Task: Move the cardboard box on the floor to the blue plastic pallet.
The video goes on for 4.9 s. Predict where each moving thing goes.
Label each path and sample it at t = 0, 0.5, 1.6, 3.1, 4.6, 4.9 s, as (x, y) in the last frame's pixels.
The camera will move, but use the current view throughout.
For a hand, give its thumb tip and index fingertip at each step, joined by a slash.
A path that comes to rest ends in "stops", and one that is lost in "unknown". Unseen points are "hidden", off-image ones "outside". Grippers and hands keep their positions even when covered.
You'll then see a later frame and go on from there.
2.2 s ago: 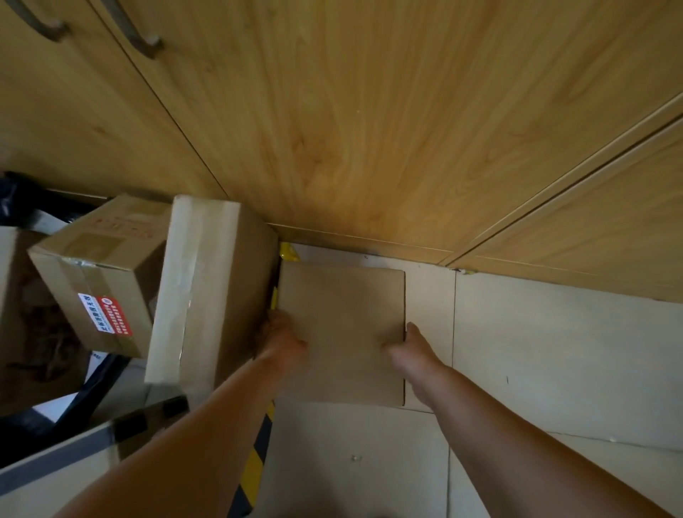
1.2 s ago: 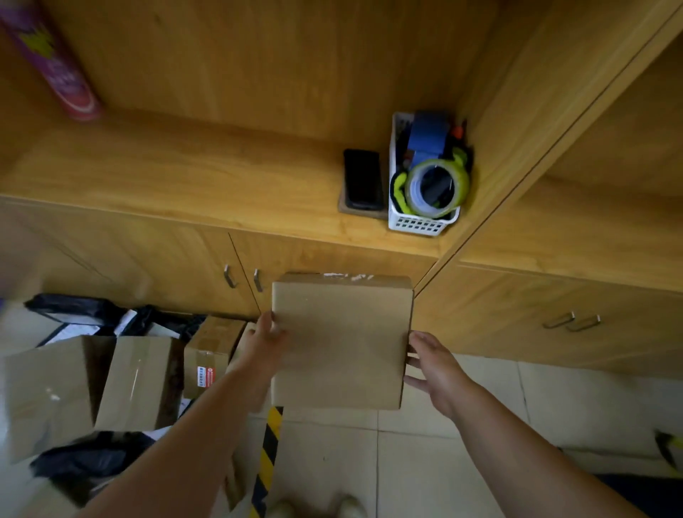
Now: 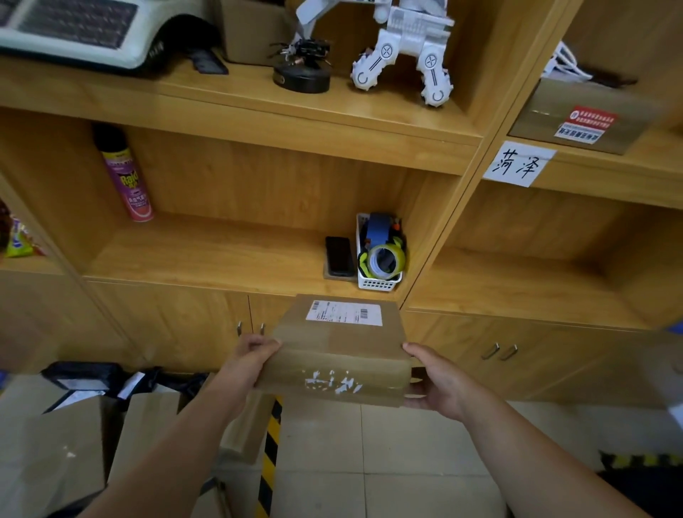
flat cardboard box with white shipping label: (338, 348) (354, 346) outside hidden outside outside
left hand: (279, 338)/(274, 342) (278, 382)/(277, 352) outside unknown
right hand: (399, 348)/(394, 357) (410, 380)/(413, 363) outside unknown

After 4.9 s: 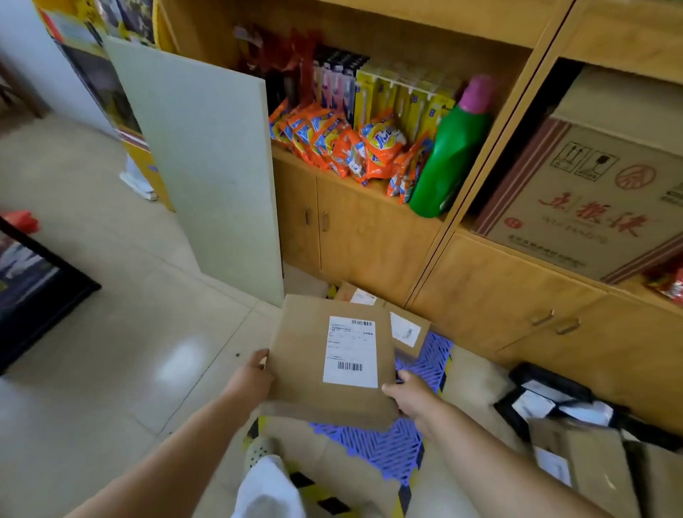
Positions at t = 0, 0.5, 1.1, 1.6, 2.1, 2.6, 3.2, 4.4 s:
flat cardboard box with white shipping label: (331, 361) (306, 335) (326, 350) (332, 352) (331, 350) (338, 346) stops
left hand: (266, 367)/(269, 348) (259, 327)/(267, 319) (292, 351)/(298, 343) (300, 358)/(306, 345) (300, 355)/(307, 342) (298, 347)/(304, 340) (319, 303)/(329, 299) outside
right hand: (383, 385)/(388, 374) (328, 386)/(337, 376) (338, 385)/(352, 378) (344, 384)/(357, 373) (341, 382)/(355, 371) (350, 377)/(363, 370) (358, 322)/(358, 319) outside

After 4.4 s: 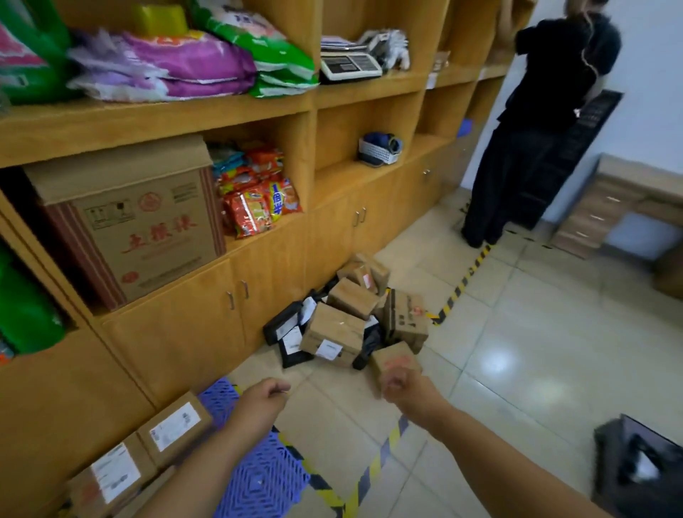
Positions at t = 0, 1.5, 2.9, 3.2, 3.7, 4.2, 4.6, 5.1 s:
flat cardboard box with white label and red-lettered side sticker: (372, 270) (372, 270) (372, 270) (372, 270) (372, 270) (372, 270) (365, 267) (378, 250)
left hand: (283, 394)/(288, 387) (464, 235)/(466, 235) (436, 192)/(434, 191) (424, 193)/(424, 192) (404, 213)/(401, 213) (385, 249)/(375, 253) (382, 258)/(367, 262) (390, 243)/(374, 244)
right hand: (386, 392)/(380, 391) (521, 239)/(515, 239) (462, 177)/(457, 180) (441, 174)/(435, 177) (408, 192)/(402, 194) (386, 232)/(381, 234) (385, 244)/(381, 247) (395, 230)/(391, 233)

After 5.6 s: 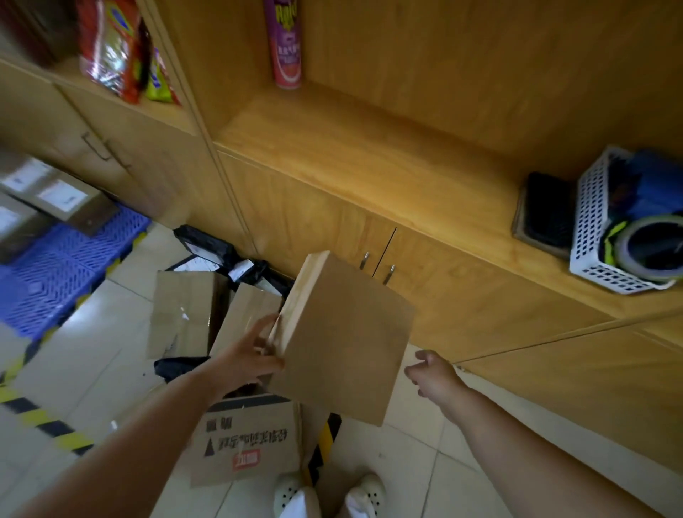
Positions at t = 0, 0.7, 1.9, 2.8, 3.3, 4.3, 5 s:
flat cardboard box with white label and red-lettered side sticker: (341, 336) (316, 281) (267, 299) outside outside outside outside
left hand: (282, 371)/(284, 319) (161, 314)/(185, 300) (16, 402)/outside unknown
right hand: (404, 370)/(413, 357) (455, 232)/(412, 264) (373, 356)/(374, 325) unknown

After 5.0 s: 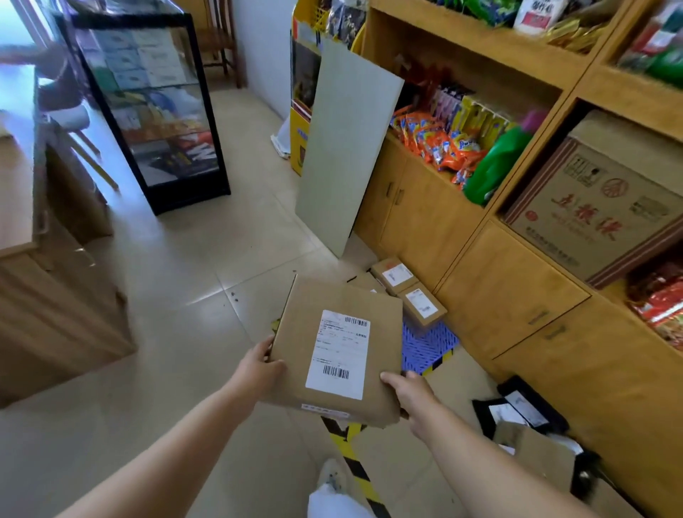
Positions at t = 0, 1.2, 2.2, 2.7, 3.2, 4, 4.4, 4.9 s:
flat cardboard box with white label and red-lettered side sticker: (337, 350) (364, 200) (363, 270) (363, 286) (364, 286) (365, 288) (365, 286) (372, 270)
left hand: (279, 366)/(280, 337) (333, 187)/(338, 185) (342, 253)/(348, 254) (340, 274)/(347, 272) (341, 275)/(350, 271) (345, 282)/(344, 280) (344, 279)/(345, 276) (366, 250)/(374, 248)
right hand: (381, 372)/(385, 375) (383, 222)/(385, 231) (368, 288)/(371, 296) (367, 304)/(372, 308) (367, 306)/(374, 310) (367, 305)/(374, 310) (368, 306)/(377, 311) (388, 276)/(397, 274)

